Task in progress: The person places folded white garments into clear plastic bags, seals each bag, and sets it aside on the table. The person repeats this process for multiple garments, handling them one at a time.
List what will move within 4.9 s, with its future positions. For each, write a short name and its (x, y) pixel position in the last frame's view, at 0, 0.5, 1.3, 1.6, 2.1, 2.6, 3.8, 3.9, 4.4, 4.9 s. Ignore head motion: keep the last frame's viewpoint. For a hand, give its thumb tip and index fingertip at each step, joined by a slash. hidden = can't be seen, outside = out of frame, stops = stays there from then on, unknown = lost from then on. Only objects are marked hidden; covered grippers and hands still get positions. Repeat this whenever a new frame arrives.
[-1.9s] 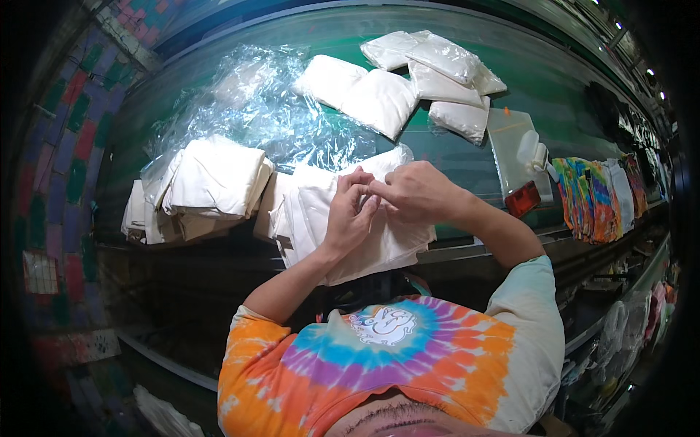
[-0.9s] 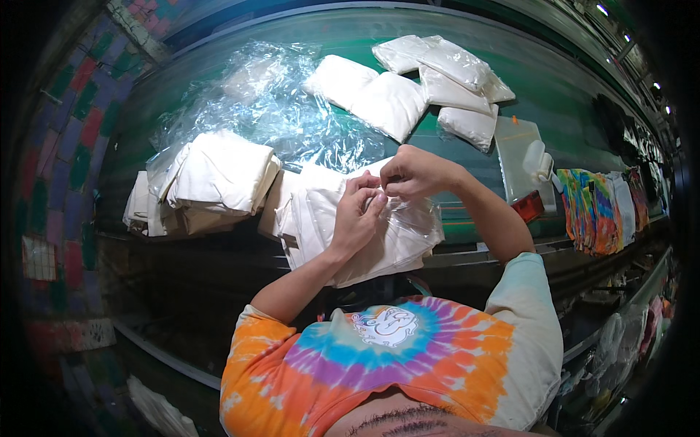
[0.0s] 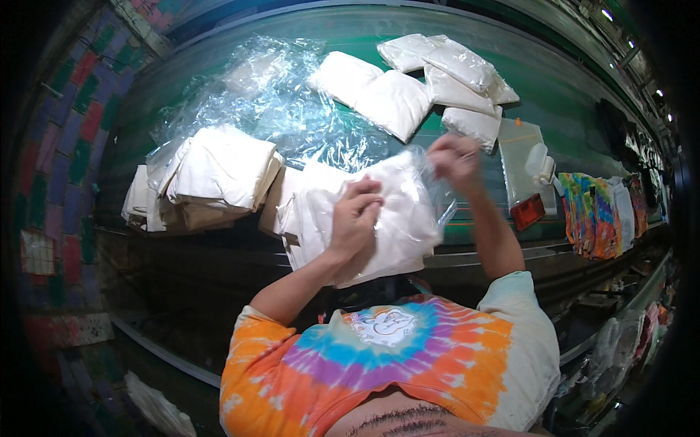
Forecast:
folded white garment: (381, 219) (371, 214) (376, 215) (364, 212) (350, 214) (435, 176) (359, 221) (359, 221) (359, 221) hidden
clear plastic bag: (392, 213) (393, 203) (391, 208) (378, 207) (366, 214) (275, 158) (295, 113) (295, 113) hidden hidden
folded white garment: (394, 104) (394, 104) (394, 104) (394, 104) (394, 104) (394, 104) (394, 104) (401, 98) (465, 87) (420, 171)
clear plastic bag: (394, 104) (394, 104) (394, 104) (394, 104) (394, 104) (394, 104) (394, 104) (401, 98) (465, 87) (420, 171)
left hand: (377, 203)/(383, 200) (355, 197)/(358, 203) (337, 207)/(342, 187) (303, 201)/(297, 201) (272, 196)/(281, 203) (190, 123)/(197, 118) (379, 171)/(378, 158) (375, 169)/(374, 155) (361, 117)/(364, 120) (330, 175)/(324, 144)
right hand: (418, 163)/(417, 166) (457, 146)/(451, 145) (426, 190)/(425, 196) (396, 173)/(402, 187) (395, 212)/(385, 187) (483, 152)/(472, 153) (399, 124)/(400, 133) (396, 122)/(395, 130) (392, 185)/(385, 172) (462, 148)/(466, 120)

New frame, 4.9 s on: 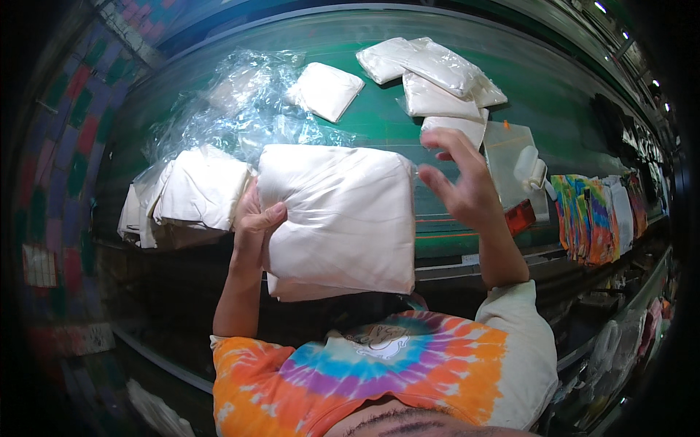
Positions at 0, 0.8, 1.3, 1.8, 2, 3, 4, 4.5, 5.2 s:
folded white garment: (339, 216) (319, 248) (322, 256) (305, 251) (301, 248) (274, 263) (286, 257) (289, 256) (287, 268)
clear plastic bag: (339, 216) (325, 248) (327, 256) (308, 251) (304, 248) (283, 256) (299, 248) (303, 248) (303, 262)
left hand: (287, 204)/(285, 170) (288, 240)/(300, 230) (347, 242)/(339, 216) (353, 239)/(349, 212) (354, 239)/(349, 214) (348, 227)/(348, 221) (370, 264)/(365, 264) (372, 264)/(364, 265) (378, 268)/(379, 268)
right hand: (422, 169)/(427, 138) (397, 255)/(387, 251) (362, 237)/(362, 223) (349, 235)/(338, 217) (347, 232)/(337, 213) (361, 209)/(370, 182) (411, 189)/(423, 198) (409, 218)/(443, 223) (402, 228)/(421, 230)

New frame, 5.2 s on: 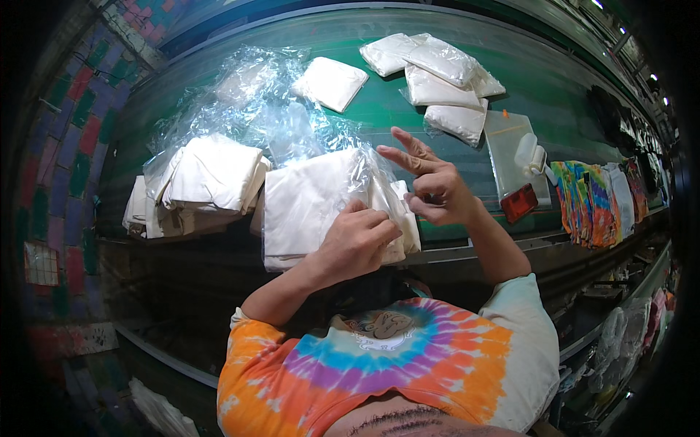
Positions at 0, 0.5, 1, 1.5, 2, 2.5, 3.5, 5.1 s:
folded white garment: (315, 205) (316, 208) (316, 208) (317, 207) (321, 206) (319, 189) (423, 142) (325, 213)
clear plastic bag: (330, 199) (330, 202) (330, 200) (331, 201) (332, 206) (337, 185) (259, 123) (325, 115)
left hand: (391, 237)/(393, 235) (390, 247)/(396, 242) (391, 248)/(395, 244) (394, 245)/(399, 241) (285, 184)/(266, 170) (248, 189)/(256, 179) (173, 119)/(170, 118) (390, 174)/(376, 160)
right hand: (413, 197)/(431, 198) (411, 194)/(427, 196) (425, 186)/(388, 144) (406, 240)/(381, 229) (364, 211)/(379, 214) (362, 182)/(377, 173) (471, 129)/(456, 127) (462, 135)/(462, 141)

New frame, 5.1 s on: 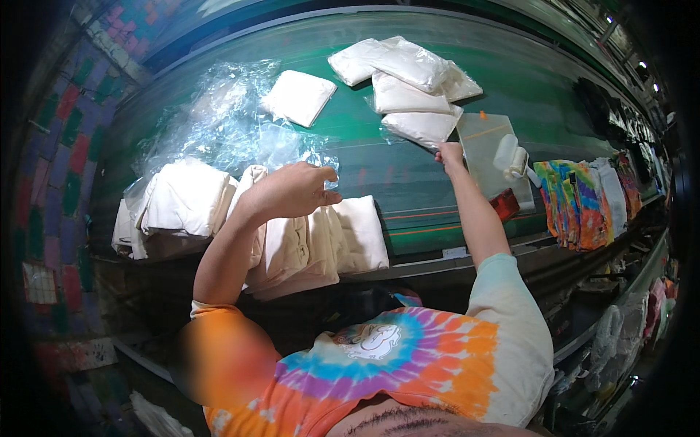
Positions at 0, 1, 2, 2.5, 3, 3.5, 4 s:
folded white garment: (422, 127) (326, 158) (269, 214) (278, 219) (292, 214) (261, 222) (269, 230)
clear plastic bag: (422, 127) (320, 162) (268, 225) (283, 230) (298, 219) (272, 225) (274, 232)
left hand: (340, 198)/(330, 183) (266, 137)/(272, 126) (194, 233)/(181, 208) (302, 234)/(314, 202) (309, 229)/(314, 203) (290, 230)/(286, 211) (294, 233)/(288, 214)
right hand: (437, 142)/(437, 147) (368, 136)/(387, 103) (302, 265)/(288, 266) (337, 233)/(314, 221) (345, 190)/(343, 197) (293, 202)/(304, 201) (290, 231)/(299, 222)

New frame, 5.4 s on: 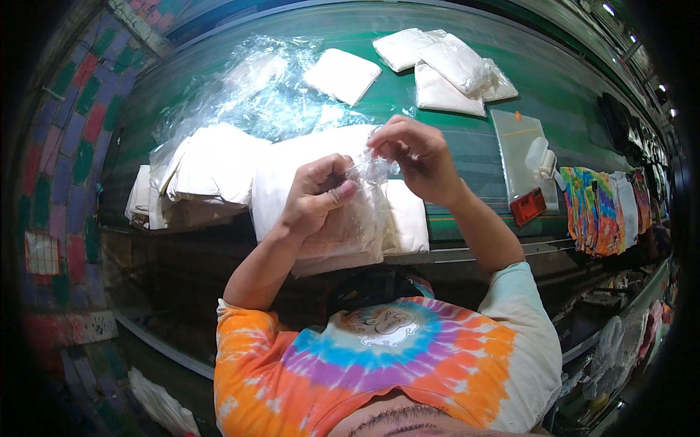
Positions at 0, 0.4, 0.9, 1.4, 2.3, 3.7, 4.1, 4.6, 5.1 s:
folded white garment: (315, 197) (316, 195) (315, 194) (300, 192) (286, 175) (248, 197) (255, 189) (277, 179) (290, 176)
clear plastic bag: (334, 199) (331, 196) (333, 188) (319, 183) (304, 171) (242, 196) (248, 187) (276, 173) (288, 169)
left hand: (354, 188)/(348, 187) (344, 192)/(342, 186) (311, 194)/(306, 188) (371, 215)/(372, 172) (324, 205)/(318, 205) (244, 217)/(226, 222) (217, 174)/(196, 176) (258, 168)/(237, 170) (280, 173)/(263, 171)
right hand: (381, 149)/(372, 141) (358, 186)/(356, 165) (392, 172)/(396, 158) (370, 186)/(375, 146) (360, 182)/(357, 172) (268, 179)/(269, 175) (282, 154)/(276, 153) (299, 165)/(287, 147) (322, 160)/(315, 159)

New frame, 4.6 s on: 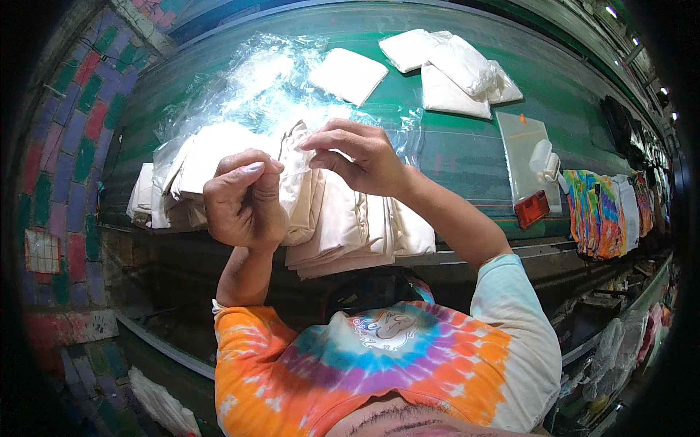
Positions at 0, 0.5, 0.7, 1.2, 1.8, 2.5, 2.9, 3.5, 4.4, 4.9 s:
folded white garment: (291, 180) (303, 177) (303, 176) (302, 174) (328, 193) (338, 185) (402, 155) (323, 183) (318, 189) (300, 175)
clear plastic bag: (295, 175) (307, 172) (310, 171) (319, 174) (346, 193) (355, 181) (236, 154) (231, 74) (290, 73) (290, 73)
left hand: (273, 169)/(251, 171) (295, 174)/(278, 172) (319, 198)/(286, 168) (312, 218)/(289, 185) (390, 241)/(399, 227) (257, 164)/(264, 181) (155, 139)/(157, 140) (186, 59)/(182, 59) (359, 216)/(327, 173) (347, 187)/(328, 168)
right hand: (311, 166)/(301, 147) (335, 161)/(329, 160) (350, 167)/(335, 164) (387, 169)/(376, 167) (386, 174)/(380, 168) (405, 175)/(390, 157) (458, 134)/(434, 131) (354, 151)/(347, 144) (475, 112)/(477, 118) (456, 110)/(459, 106)

